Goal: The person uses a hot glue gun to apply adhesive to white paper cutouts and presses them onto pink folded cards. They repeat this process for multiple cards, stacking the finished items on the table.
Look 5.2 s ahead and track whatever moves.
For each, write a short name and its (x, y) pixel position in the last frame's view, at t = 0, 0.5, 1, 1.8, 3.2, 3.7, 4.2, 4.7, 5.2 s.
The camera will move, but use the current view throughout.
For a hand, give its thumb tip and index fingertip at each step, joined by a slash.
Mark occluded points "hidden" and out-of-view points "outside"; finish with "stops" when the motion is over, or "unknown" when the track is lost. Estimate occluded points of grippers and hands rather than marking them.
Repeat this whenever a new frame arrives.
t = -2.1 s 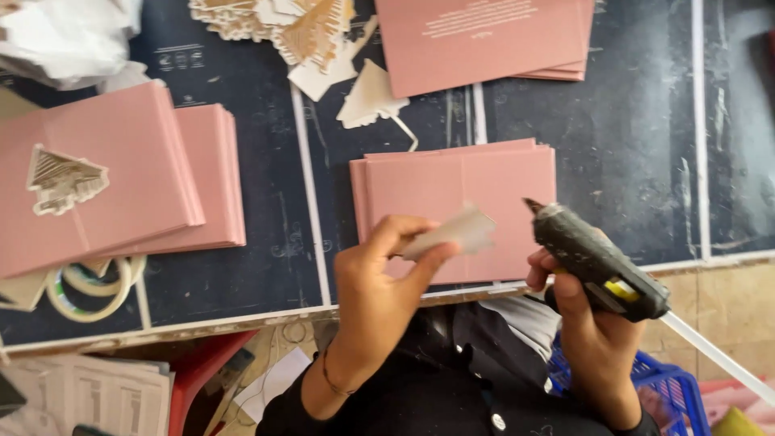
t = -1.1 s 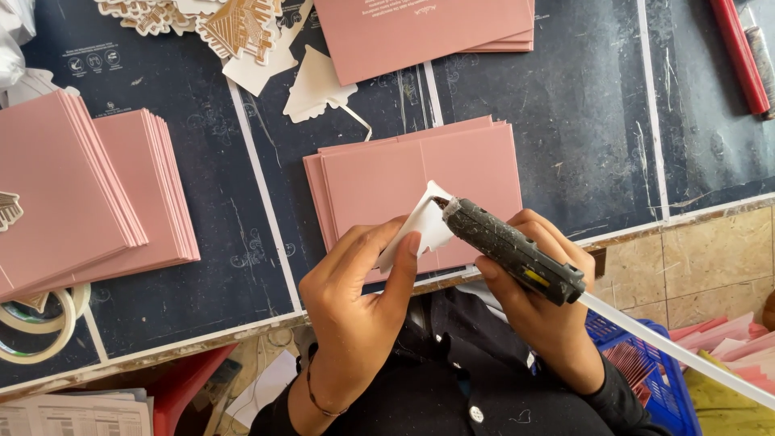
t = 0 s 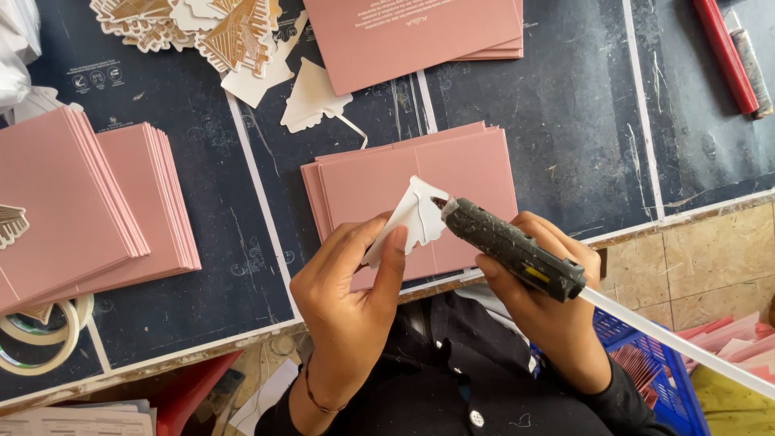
black hot glue gun: (511, 249) (501, 255) (508, 252) (629, 138) (641, 125) stops
white and gold house cutout: (412, 216) (402, 211) (401, 208) (402, 190) (429, 211) stops
left hand: (400, 234)/(396, 218) (389, 230)/(383, 214) (385, 229)/(380, 213) (380, 203)/(381, 187) (405, 229)/(391, 238) stops
right hand: (479, 254)/(503, 260) (472, 260)/(503, 271) (476, 257)/(500, 263) (621, 184)/(648, 150) (463, 212)/(462, 206) (455, 211)/(458, 199) (453, 211)/(457, 202) stops

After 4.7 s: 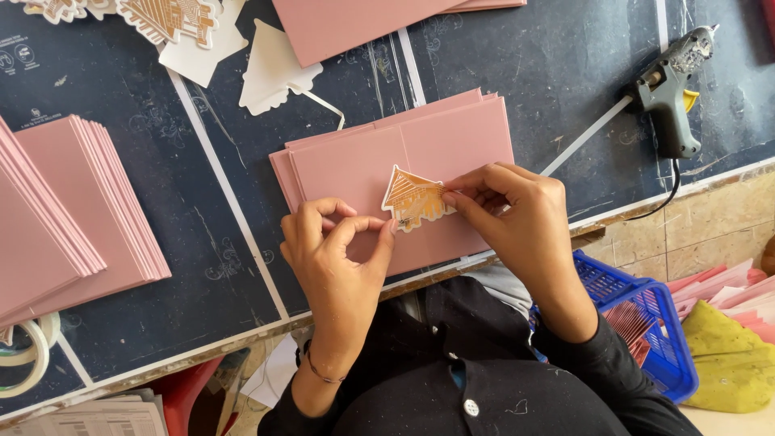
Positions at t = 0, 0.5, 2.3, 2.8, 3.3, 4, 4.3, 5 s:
black hot glue gun: (670, 87) (670, 87) (672, 87) (739, 89) (750, 191) (733, 166) (616, 220) (525, 242)
white and gold house cutout: hidden hidden hidden hidden hidden outside (270, 113) (411, 190)
pink folded card: (366, 19) (366, 19) hidden outside (427, 213) stops
right hand: (448, 197)/(452, 187) (449, 196)/(453, 188) (643, 127)/(696, 87) (714, 125)/(726, 106) outside/(761, 151) (698, 183)/(662, 169) (562, 230)/(567, 198) (488, 243)/(514, 236)

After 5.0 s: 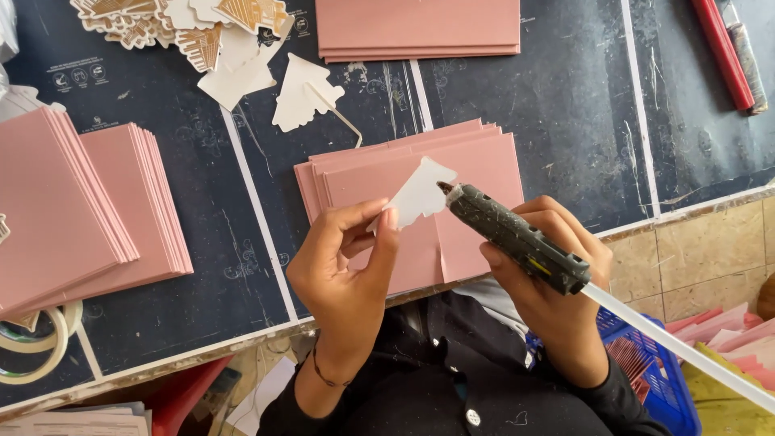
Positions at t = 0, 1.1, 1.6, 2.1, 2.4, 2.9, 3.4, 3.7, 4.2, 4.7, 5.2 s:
black hot glue gun: (515, 237) (508, 241) (518, 245) (508, 230) (501, 242) (501, 226) (624, 166) (658, 135) (679, 118) (670, 133) (670, 133)
white and gold house cutout: (419, 194) (420, 195) (416, 193) (411, 189) (405, 187) (403, 185) (407, 180) (417, 179) (409, 172) (425, 196) (437, 221)
left hand: (389, 217)/(382, 205) (391, 225)/(384, 218) (382, 221)/(375, 214) (380, 222)/(374, 215) (372, 217)/(364, 207) (372, 217)/(364, 207) (376, 206)/(368, 199) (388, 201)/(380, 194) (398, 205)/(385, 206) (423, 227)/(408, 225) (417, 237)/(400, 250)
right hand: (484, 242)/(506, 239) (475, 241)/(506, 247) (485, 248)/(514, 251) (477, 232)/(512, 245) (475, 242)/(508, 257) (477, 226)/(506, 245) (594, 174)/(619, 190) (625, 163)/(663, 155) (628, 148)/(655, 112) (461, 202)/(472, 205) (471, 219)/(474, 214)

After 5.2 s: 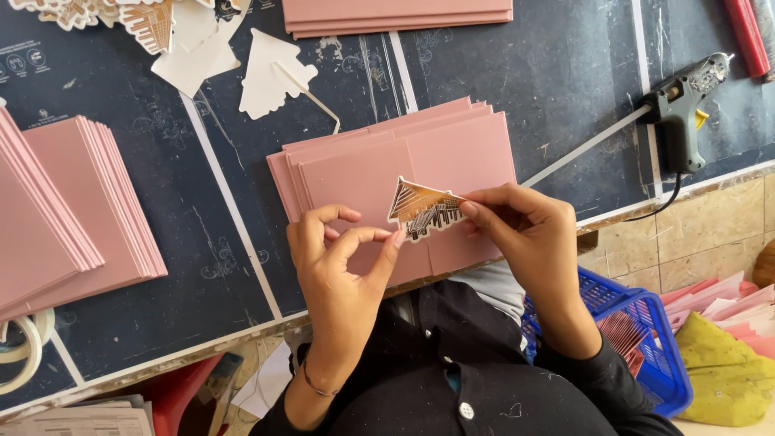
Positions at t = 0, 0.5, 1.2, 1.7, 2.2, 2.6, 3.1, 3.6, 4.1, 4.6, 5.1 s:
white and gold house cutout: (424, 210) (421, 210) (458, 177) (456, 179) (427, 213) (418, 216) stops
left hand: (403, 229)/(385, 242) (402, 228)/(386, 240) (458, 283)/(425, 233) (438, 249)/(413, 239) (399, 243)/(379, 240) (406, 238)/(382, 248) (409, 238)/(380, 252) (409, 236)/(380, 253) (408, 237)/(380, 252) (408, 236)/(380, 252) (405, 241)/(371, 254)
right hand: (461, 205)/(464, 200) (458, 202)/(463, 195) (499, 183)/(497, 177) (497, 183)/(492, 178) (468, 207)/(470, 201) (455, 211)/(460, 207) (453, 210)/(460, 202) (453, 210)/(460, 203) (455, 212)/(460, 204) (453, 213)/(460, 206) (452, 210)/(466, 211)

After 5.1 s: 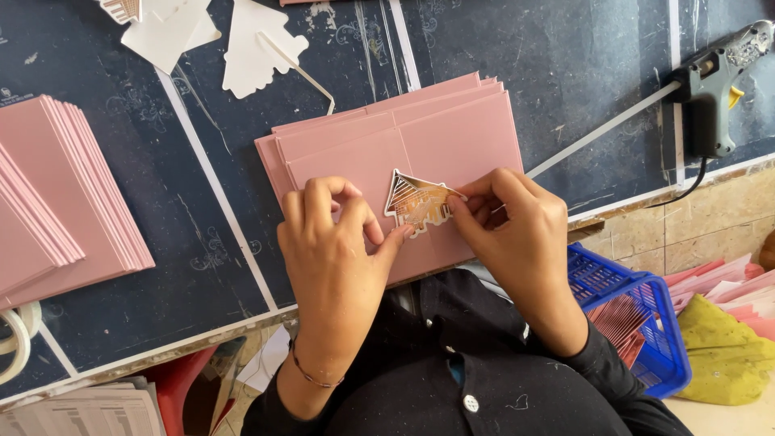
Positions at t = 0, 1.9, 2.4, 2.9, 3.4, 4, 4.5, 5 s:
black hot glue gun: (712, 79) (764, 73) outside (756, 138) (759, 167) (620, 237) (545, 276) (533, 277)
white and gold house cutout: hidden hidden hidden hidden outside (214, 67) (413, 215) (435, 247)
right hand: (457, 197)/(472, 199) (727, 103)/(751, 94) outside/(769, 134) (761, 149)/(731, 144) (722, 177)/(687, 173) (585, 261)/(557, 237) (496, 274)/(518, 274) (490, 278)/(519, 275)

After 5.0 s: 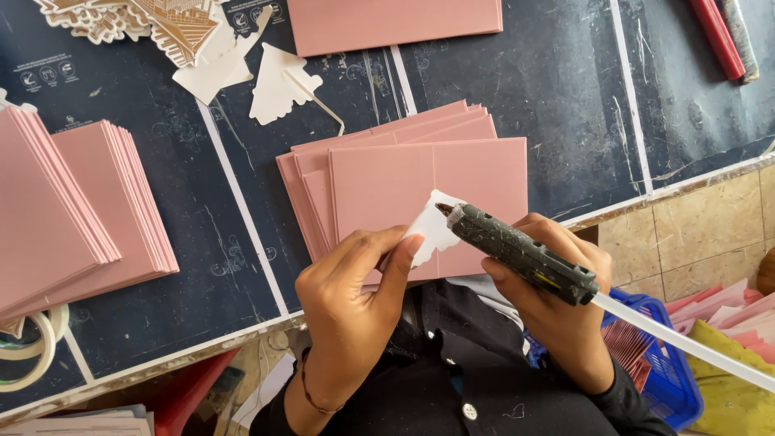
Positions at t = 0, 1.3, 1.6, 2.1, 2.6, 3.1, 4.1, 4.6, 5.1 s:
black hot glue gun: (518, 253) (527, 239) (515, 247) (517, 241) (636, 151) (651, 105) stops
white and gold house cutout: (434, 226) (429, 213) (418, 198) (412, 197) (390, 180) (374, 167) (426, 182) (410, 213) (412, 213)
left hand: (414, 241)/(411, 234) (410, 225)/(404, 223) (392, 218)/(387, 211) (392, 218)/(380, 214) (370, 201)/(365, 196) (369, 189)/(362, 197) (397, 238)/(392, 216) (391, 230)/(373, 247) (396, 231)/(376, 249)
right hand: (483, 259)/(508, 259) (491, 239)/(525, 257) (483, 250)/(522, 264) (485, 242)/(519, 257) (615, 161)/(644, 167) (638, 120)/(680, 88) (470, 190)/(469, 178) (448, 211)/(455, 202) (447, 211)/(452, 201)

